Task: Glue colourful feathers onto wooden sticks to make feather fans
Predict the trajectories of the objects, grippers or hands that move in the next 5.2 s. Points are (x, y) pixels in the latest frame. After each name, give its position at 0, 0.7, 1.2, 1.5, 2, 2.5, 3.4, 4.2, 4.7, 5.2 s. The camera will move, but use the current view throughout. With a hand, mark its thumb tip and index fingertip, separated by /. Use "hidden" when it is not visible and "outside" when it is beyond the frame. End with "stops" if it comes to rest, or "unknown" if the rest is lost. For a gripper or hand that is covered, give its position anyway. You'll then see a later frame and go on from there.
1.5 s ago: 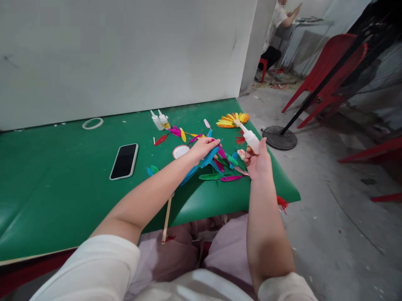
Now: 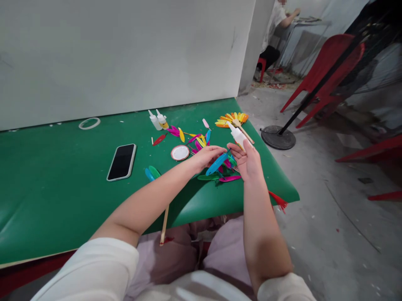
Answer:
white glue bottle: (239, 137) (235, 137) (235, 138) (234, 138) (234, 138) (235, 138) (237, 137) (243, 131) stops
blue feather: (216, 164) (215, 167) (215, 167) (215, 166) (221, 175) (220, 175) (230, 175) (233, 167) (217, 146) (217, 146)
left hand: (226, 149)/(227, 151) (227, 156)/(223, 135) (226, 154)/(222, 142) (224, 155)/(221, 142) (225, 157)/(223, 146) (227, 164)/(225, 149) (216, 156)/(219, 157) (208, 147)/(217, 160) (189, 145)/(221, 154) (197, 149)/(193, 174)
right hand: (244, 139)/(238, 138) (240, 140)/(237, 139) (240, 141)/(236, 140) (239, 140)/(235, 139) (240, 140)/(236, 140) (241, 140)/(236, 140) (245, 139)/(238, 140) (252, 133)/(243, 137) (246, 129)/(244, 130) (247, 130)/(246, 131)

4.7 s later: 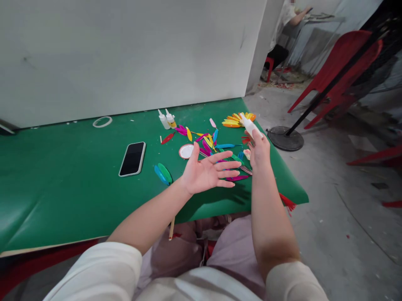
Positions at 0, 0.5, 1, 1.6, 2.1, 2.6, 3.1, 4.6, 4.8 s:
white glue bottle: (251, 128) (253, 129) (254, 129) (254, 129) (254, 129) (264, 128) (264, 130) (223, 171) (245, 155)
left hand: (198, 143)/(230, 153) (206, 148)/(202, 172) (204, 147)/(200, 172) (189, 141)/(222, 152) (217, 162)/(224, 164) (203, 148)/(217, 144) (207, 141)/(210, 140) (125, 143)/(138, 140) (129, 143)/(140, 141)
right hand: (255, 129)/(252, 130) (256, 130)/(254, 131) (257, 131)/(256, 132) (258, 132)/(256, 132) (258, 132)/(256, 133) (279, 131)/(259, 134) (272, 134)/(260, 133) (222, 177)/(221, 173) (231, 161)/(237, 160)

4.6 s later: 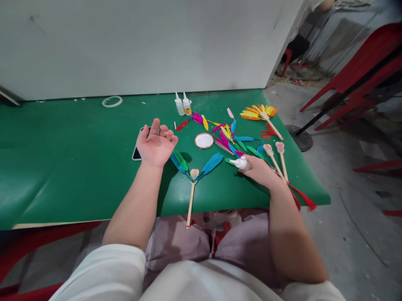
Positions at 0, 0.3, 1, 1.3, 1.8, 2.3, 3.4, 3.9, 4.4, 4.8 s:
white glue bottle: (242, 164) (271, 149) (278, 148) (286, 149) (293, 148) (285, 149) (256, 162) (263, 157) (240, 161) (235, 162)
blue feather: (233, 150) (233, 150) (233, 150) (233, 150) (233, 150) (233, 150) (235, 151) (230, 145) (208, 148) (184, 147)
left hand: (145, 124)/(158, 122) (149, 124)/(161, 122) (162, 128)/(173, 127) (163, 127)/(174, 128) (156, 126)/(165, 126) (162, 129)/(169, 127) (174, 133)/(181, 132) (192, 143)/(199, 142) (199, 148)/(207, 147) (168, 132)/(178, 143)
right hand: (240, 170)/(240, 166) (254, 154)/(260, 153) (261, 151)/(264, 142) (267, 148)/(274, 147) (281, 143)/(283, 138) (269, 149)/(274, 149) (251, 166)/(253, 166) (245, 161)/(250, 161) (226, 163)/(231, 163) (220, 164)/(226, 165)

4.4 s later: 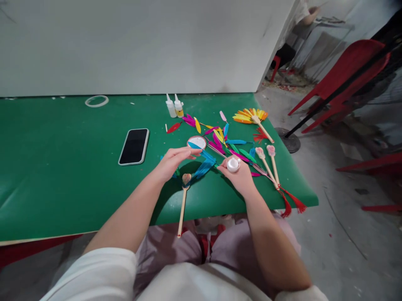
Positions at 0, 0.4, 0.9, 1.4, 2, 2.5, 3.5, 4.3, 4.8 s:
white glue bottle: (233, 165) (228, 166) (215, 180) (207, 186) (203, 190) (198, 192) (200, 190) (224, 185) (223, 188)
blue feather: (201, 151) (177, 150) (177, 159) (175, 160) (177, 161) (176, 162) (176, 161) (197, 218) (206, 217)
left hand: (192, 152)/(200, 151) (158, 135)/(169, 147) (168, 145)/(175, 159) (166, 143)/(175, 158) (169, 146)/(177, 159) (161, 140)/(172, 149) (170, 145)/(177, 155) (171, 286)/(168, 262) (177, 296)/(177, 268)
right hand: (219, 167)/(225, 167) (213, 169)/(220, 169) (198, 185)/(198, 180) (193, 192)/(193, 186) (189, 198)/(188, 189) (187, 200)/(187, 192) (187, 197)/(189, 190) (215, 209)/(213, 200) (213, 213)/(210, 202)

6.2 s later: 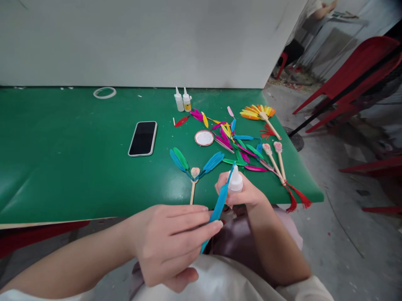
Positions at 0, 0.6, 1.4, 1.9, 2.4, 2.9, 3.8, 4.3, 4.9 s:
white glue bottle: (236, 181) (239, 176) (236, 189) (235, 195) (279, 193) (275, 195) (276, 201) (267, 197) (265, 200)
blue feather: (217, 209) (219, 209) (217, 207) (214, 205) (212, 197) (215, 198) stops
left hand: (196, 272)/(198, 250) (196, 269)/(201, 247) (196, 266)/(196, 249) (191, 267)/(192, 248) (195, 250)/(197, 234) (199, 253)/(200, 234) stops
right hand: (226, 204)/(222, 195) (228, 197)/(225, 191) (224, 214)/(227, 203) (227, 221)/(226, 210) (269, 224)/(258, 210) (244, 190)/(245, 181) (242, 190)/(249, 186) (237, 185)/(243, 181) (236, 187)/(242, 182)

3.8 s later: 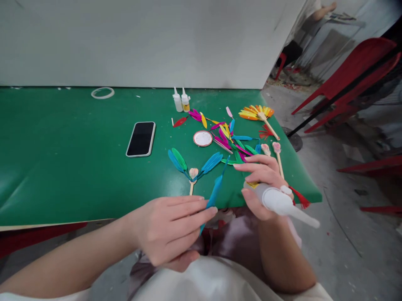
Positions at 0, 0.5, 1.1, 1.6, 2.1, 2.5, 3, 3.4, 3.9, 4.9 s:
white glue bottle: (274, 200) (265, 197) (263, 200) (251, 207) (258, 207) (255, 199) (266, 164) (255, 164) (218, 185) (208, 192)
blue feather: (213, 198) (215, 200) (214, 199) (214, 197) (214, 198) (213, 199) (168, 163) (182, 144) (180, 156) (181, 158)
left hand: (195, 253)/(198, 236) (197, 255)/(198, 238) (198, 254)/(199, 235) (197, 254)/(198, 235) (194, 254)/(197, 236) (194, 254)/(196, 239) (140, 187)/(163, 171) (156, 129)/(177, 137) (166, 134)/(182, 147) (169, 135)/(183, 150)
right hand: (241, 189)/(247, 185) (235, 185)/(241, 180) (234, 186)/(240, 182) (226, 192)/(232, 188) (231, 191)/(237, 188) (230, 186)/(235, 181) (265, 157)/(252, 158) (258, 155)/(243, 163) (212, 187)/(204, 184) (196, 198)/(197, 188)

